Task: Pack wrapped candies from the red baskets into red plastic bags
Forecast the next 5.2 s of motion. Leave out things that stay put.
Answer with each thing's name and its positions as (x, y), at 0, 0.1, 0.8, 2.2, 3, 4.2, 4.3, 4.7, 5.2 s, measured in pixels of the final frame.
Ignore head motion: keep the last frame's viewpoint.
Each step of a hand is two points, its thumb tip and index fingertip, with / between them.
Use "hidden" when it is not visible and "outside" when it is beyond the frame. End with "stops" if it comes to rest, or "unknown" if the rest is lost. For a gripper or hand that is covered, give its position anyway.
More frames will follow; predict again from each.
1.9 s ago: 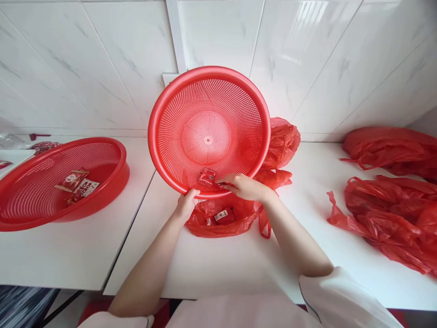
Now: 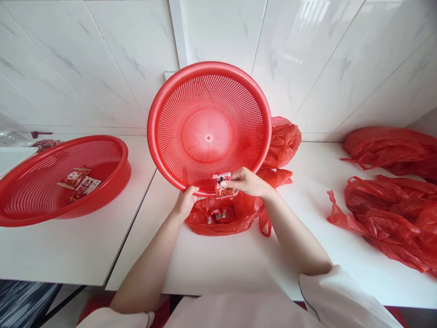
red plastic basket: (209, 129) (207, 130) (225, 100) outside (37, 195) stops
red plastic basket: (64, 179) (64, 179) (64, 179) hidden (192, 151) (193, 146) stops
red plastic bag: (223, 216) (223, 216) (223, 216) (223, 216) (223, 216) (245, 211) hidden (243, 222) (220, 207)
square red snack packet: (223, 185) (218, 222) (218, 222) (218, 222) (218, 222) hidden hidden hidden hidden
white and red snack packet: (89, 185) (89, 185) (89, 185) hidden (214, 158) (218, 155) stops
red packet with gold ends: (74, 178) (74, 178) (74, 178) hidden (206, 147) (210, 145) stops
left hand: (200, 188)/(206, 181) (197, 186)/(203, 181) (146, 178)/(114, 164) unknown
right hand: (222, 183)/(223, 188) (224, 177)/(223, 190) (259, 153)/(265, 146) (114, 245)/(110, 233) (105, 222)/(101, 189) (299, 135)/(300, 119) (298, 124)/(298, 105) (231, 163)/(213, 150) (233, 181)/(233, 181)

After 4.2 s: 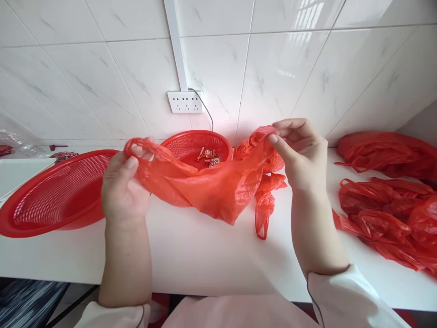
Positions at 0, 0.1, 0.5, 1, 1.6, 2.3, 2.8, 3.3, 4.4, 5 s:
red plastic bag: (208, 185) (209, 180) (214, 199) (206, 198) (214, 188) (213, 185) (223, 189) (233, 190) (424, 207) (427, 201)
red plastic bag: (266, 196) (266, 196) (266, 196) (266, 196) (266, 196) (266, 196) (266, 196) (266, 196) (266, 196) (245, 179)
left hand: (142, 161)/(144, 152) (155, 160)/(152, 132) (221, 164)/(220, 173) (208, 162)/(216, 164) (203, 173)/(212, 173) (189, 165)/(183, 179) (165, 176)/(154, 190) (194, 179)/(188, 187) (198, 178)/(197, 180) (224, 196)/(225, 165)
right hand: (270, 140)/(270, 128) (264, 132)/(264, 118) (213, 163)/(200, 153) (221, 180)/(222, 180) (217, 170)/(206, 159) (240, 154)/(241, 168) (299, 130)/(298, 160) (208, 207)/(210, 180) (384, 187)/(390, 185) (265, 191)/(256, 194)

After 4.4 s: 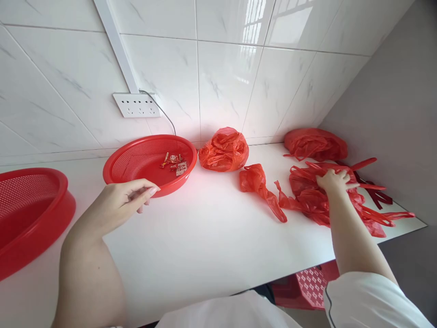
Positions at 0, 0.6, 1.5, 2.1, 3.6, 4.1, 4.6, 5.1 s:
red plastic basket: (150, 165) (150, 165) (150, 165) (150, 165) (150, 165) (150, 163) (162, 145) (164, 152)
red plastic bag: (257, 185) (204, 187) (188, 215) (197, 208) (188, 223) (180, 231) stops
white and red snack packet: (181, 168) (181, 168) (181, 168) (181, 168) (181, 168) (178, 165) (184, 168) (175, 191)
red packet with gold ends: (173, 159) (173, 159) (173, 159) (173, 159) (173, 159) (169, 152) (190, 160) (184, 180)
left hand: (154, 193)/(155, 195) (183, 208)/(182, 175) (172, 194)/(180, 191) (184, 219)/(179, 210) (169, 231)/(172, 213) (156, 199)/(160, 196) (162, 207)/(166, 202) (163, 207)/(169, 200)
right hand: (315, 173)/(319, 171) (226, 194)/(219, 198) (201, 183)/(206, 189) (221, 176)/(216, 172) (211, 224)/(197, 209) (182, 193)/(176, 190) (193, 184)/(189, 183) (191, 198)/(176, 197)

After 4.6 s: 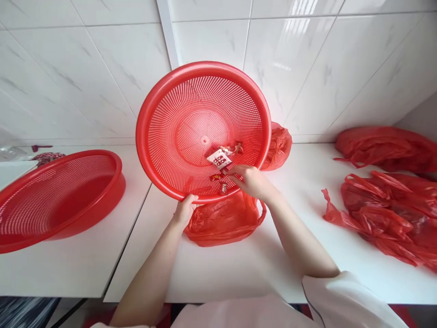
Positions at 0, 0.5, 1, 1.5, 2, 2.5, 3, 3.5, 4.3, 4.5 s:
red plastic basket: (203, 133) (204, 141) (200, 140) (213, 143) (216, 141) (202, 139) (212, 144) stops
white and red snack packet: (219, 159) (208, 180) (207, 179) (203, 174) (203, 171) (198, 184) (204, 188) stops
red packet with gold ends: (226, 151) (216, 170) (214, 169) (220, 170) (223, 169) (210, 171) (216, 173) stops
small red and silver candy: (223, 188) (225, 191) (230, 201) (225, 210) stops
small gold and red candy: hidden hidden hidden hidden (217, 182) (226, 195) (219, 215) stops
small red and white candy: hidden hidden hidden hidden hidden hidden (227, 177) (227, 179) (218, 228) (218, 228)
right hand: (231, 177)/(225, 176) (227, 191)/(212, 188) (230, 206)/(229, 208) (217, 189)/(211, 182) (213, 195)/(210, 181) (226, 202)/(220, 200) (226, 183)/(220, 181) (226, 179)/(225, 179) (225, 187)/(222, 179) (219, 191)/(216, 188)

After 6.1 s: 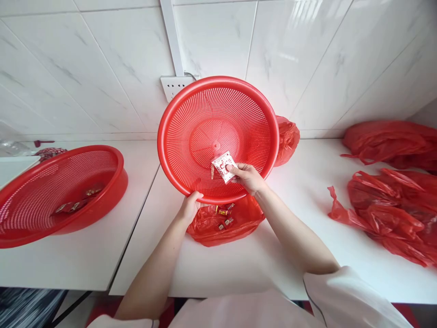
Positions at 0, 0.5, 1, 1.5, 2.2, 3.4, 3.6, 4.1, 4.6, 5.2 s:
red plastic basket: (218, 140) (218, 140) (220, 140) (219, 141) (220, 140) (231, 142) (216, 138) (220, 135) (221, 137) (224, 138)
white and red snack packet: (225, 167) (225, 168) (227, 167) (223, 173) (218, 179) (233, 224) stops
red packet with gold ends: (214, 170) (214, 171) (215, 171) hidden hidden (228, 193) (231, 187) (233, 173) (237, 165) (233, 167)
right hand: (228, 168)/(227, 171) (227, 167)/(227, 173) (224, 175)/(226, 166) (222, 183)/(227, 180) (226, 173)/(232, 180) (226, 214)/(217, 189) (227, 204)/(220, 183) (233, 174)/(230, 171) (232, 169)/(231, 162) (230, 169)/(227, 166)

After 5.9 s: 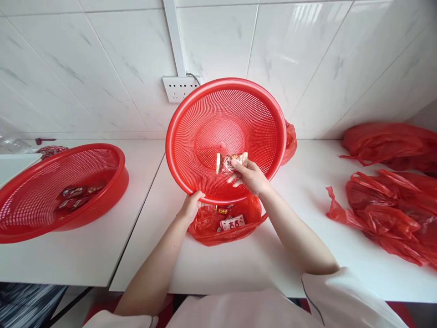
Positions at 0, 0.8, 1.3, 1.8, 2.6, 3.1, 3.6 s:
right hand: (232, 160)/(229, 164) (233, 165)/(230, 160) (234, 162)/(231, 165) (234, 160)/(237, 164) (231, 166)/(232, 169) (237, 158)/(243, 173) (230, 170)/(233, 165)

